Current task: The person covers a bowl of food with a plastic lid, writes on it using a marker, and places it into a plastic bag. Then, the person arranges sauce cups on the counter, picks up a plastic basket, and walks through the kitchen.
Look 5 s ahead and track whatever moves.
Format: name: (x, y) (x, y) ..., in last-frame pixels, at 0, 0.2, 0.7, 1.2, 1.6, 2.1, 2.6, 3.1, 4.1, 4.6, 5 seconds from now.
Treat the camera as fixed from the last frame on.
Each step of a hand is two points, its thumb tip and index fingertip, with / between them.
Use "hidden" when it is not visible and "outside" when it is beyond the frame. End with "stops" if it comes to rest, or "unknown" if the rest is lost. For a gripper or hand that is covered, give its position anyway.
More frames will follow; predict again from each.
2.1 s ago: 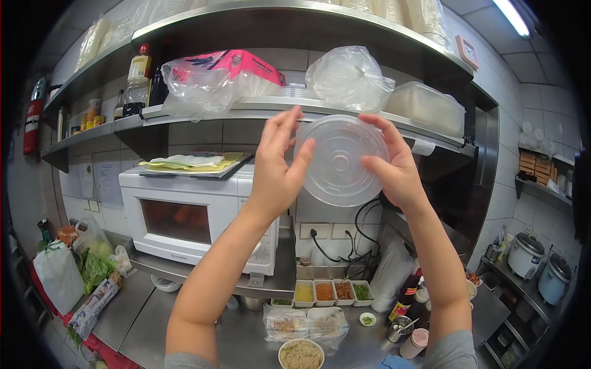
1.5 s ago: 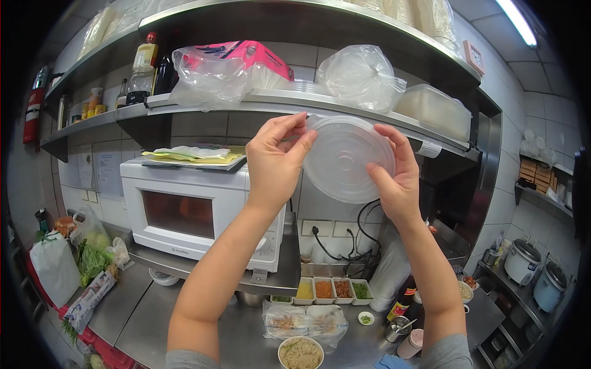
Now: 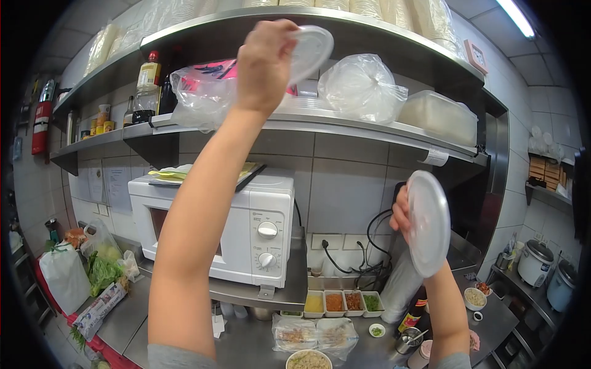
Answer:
large clear plastic lid: (428, 223) (411, 259) (384, 272) (337, 312) (322, 324) (325, 321) (300, 368) (346, 364) (307, 365) (308, 367) outside
small clear plastic lid: (307, 54) (319, 89) (321, 99) hidden hidden hidden hidden hidden hidden hidden hidden
left hand: (294, 38)/(293, 29) (307, 78)/(318, 74) (307, 89)/(312, 84) (333, 298)/(333, 294) (324, 309)/(325, 306) (325, 314)/(331, 306) (301, 360)/(304, 362) (223, 343)/(222, 343) (296, 352)/(297, 350) outside/(286, 366) (312, 354)/(314, 353)
right hand: (417, 191)/(409, 190) (421, 205)/(406, 210) (394, 253)/(392, 249) (346, 292)/(350, 275) (339, 308)/(337, 294) (340, 307)/(340, 300) (310, 363)/(304, 359) (357, 339)/(357, 340) (324, 357)/(316, 347) (326, 367)/(327, 354) outside/(335, 365)

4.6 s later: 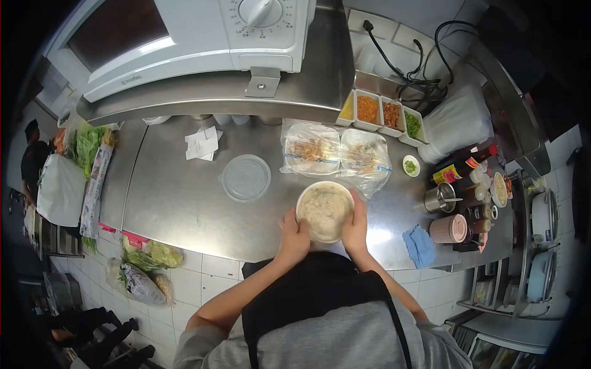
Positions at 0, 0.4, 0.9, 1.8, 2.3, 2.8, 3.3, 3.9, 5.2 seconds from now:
paper bowl of fried rice: (325, 212) (333, 219) (332, 223) (334, 219) (347, 236) (341, 233) (358, 233) (365, 237) (405, 236)
large clear plastic lid: (325, 211) (333, 218) (332, 223) (334, 218) (363, 238) (341, 232) (358, 232) (365, 236) (407, 235)
blue cloth: (419, 246) (419, 246) (419, 246) (419, 246) (419, 246) (419, 246) (409, 239) (372, 268) (416, 250)
left hand: (305, 219)/(295, 204) (334, 191)/(336, 189) (323, 198)/(324, 194) (305, 179)/(311, 170) (334, 236)/(346, 218) (345, 205)/(351, 203) (333, 221)/(319, 205) (352, 252)/(340, 238) (477, 274)/(477, 272)
right hand: (349, 215)/(353, 194) (331, 241)/(359, 212) (347, 203)/(348, 198) (359, 195)/(360, 183) (375, 222)/(359, 219) (367, 211)/(366, 205) (412, 243)/(412, 230) (383, 268)/(375, 260) (479, 234)/(475, 235)

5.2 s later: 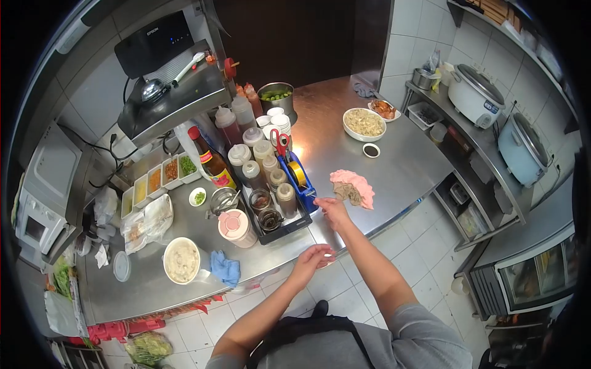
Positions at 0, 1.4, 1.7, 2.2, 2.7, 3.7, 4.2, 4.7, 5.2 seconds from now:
paper bowl of fried rice: (183, 261) (183, 261) (183, 261) (183, 261) (190, 261) (184, 266) (167, 265) stops
large clear plastic lid: (182, 260) (182, 260) (182, 260) (182, 260) (189, 260) (184, 265) (166, 264) stops
black marker: hidden hidden hidden hidden hidden hidden (288, 144) (291, 129) (169, 244)
strip of clear tape: (315, 200) (359, 272) (352, 271) (200, 286) (198, 274) hidden hidden hidden hidden
strip of clear tape: hidden (314, 202) (266, 220) (167, 257) hidden hidden hidden hidden hidden
left hand: (323, 251)/(329, 247) (318, 204)/(320, 206) (342, 222)/(343, 214) (152, 235)/(147, 230) (179, 242)/(184, 243) (162, 267)/(173, 265) (197, 253)/(183, 243) (188, 245)/(182, 230) (180, 254)/(185, 250)
right hand: (316, 200)/(315, 203) (358, 267)/(360, 269) (360, 280)/(358, 282) (203, 291)/(209, 297) (200, 284)/(204, 285) (212, 260)/(211, 258) (287, 152)/(284, 147) (308, 105)/(301, 105) (147, 216)/(164, 231)

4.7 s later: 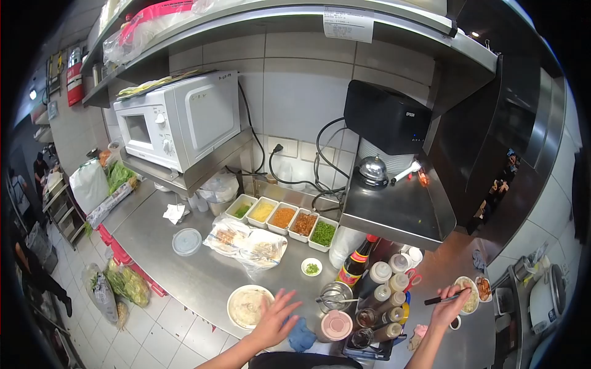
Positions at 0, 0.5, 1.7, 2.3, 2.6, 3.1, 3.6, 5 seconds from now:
paper bowl of fried rice: (250, 307) (250, 307) (262, 304) (265, 305) (266, 305) (271, 303) (289, 274) (289, 274)
large clear plastic lid: (250, 306) (250, 306) (262, 303) (265, 304) (265, 304) (270, 302) (290, 272) (290, 272)
black marker: (445, 297) (295, 319) (272, 302) (272, 300) (272, 300) (289, 286) (288, 298) (413, 278)
left hand: (298, 321)/(301, 304) (292, 329)/(295, 325) (249, 315)/(243, 318) (249, 314)/(246, 318) (249, 314)/(245, 318) (251, 311)/(251, 314) (269, 311)/(264, 303) (322, 349)/(325, 341)
right hand: (469, 290)/(463, 284) (307, 294)/(310, 315) (255, 305)/(263, 308) (258, 300)/(265, 306) (259, 300)/(266, 305) (283, 282)/(282, 282) (295, 291)/(281, 292) (405, 282)/(411, 280)

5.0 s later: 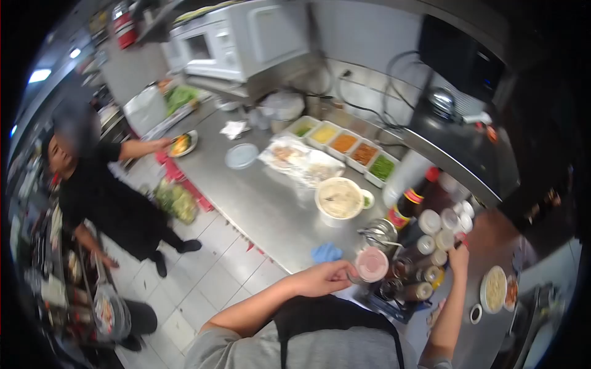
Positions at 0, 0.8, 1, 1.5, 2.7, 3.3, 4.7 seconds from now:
white dish of vegetables: (183, 144) (183, 144) (183, 144) (195, 133) (368, 256) (485, 343) (500, 326)
left hand: (349, 284)/(355, 277) (278, 209)/(274, 195) (230, 162)/(231, 166) (199, 144)/(206, 147) (319, 248)/(335, 237) (422, 283)/(424, 266) (323, 261)/(347, 250)
right hand: (450, 245)/(456, 246) (463, 276)/(465, 273) (473, 284)/(472, 281) (364, 220)/(367, 210) (389, 276)/(389, 255) (474, 358)/(479, 354) (472, 107)/(464, 99)

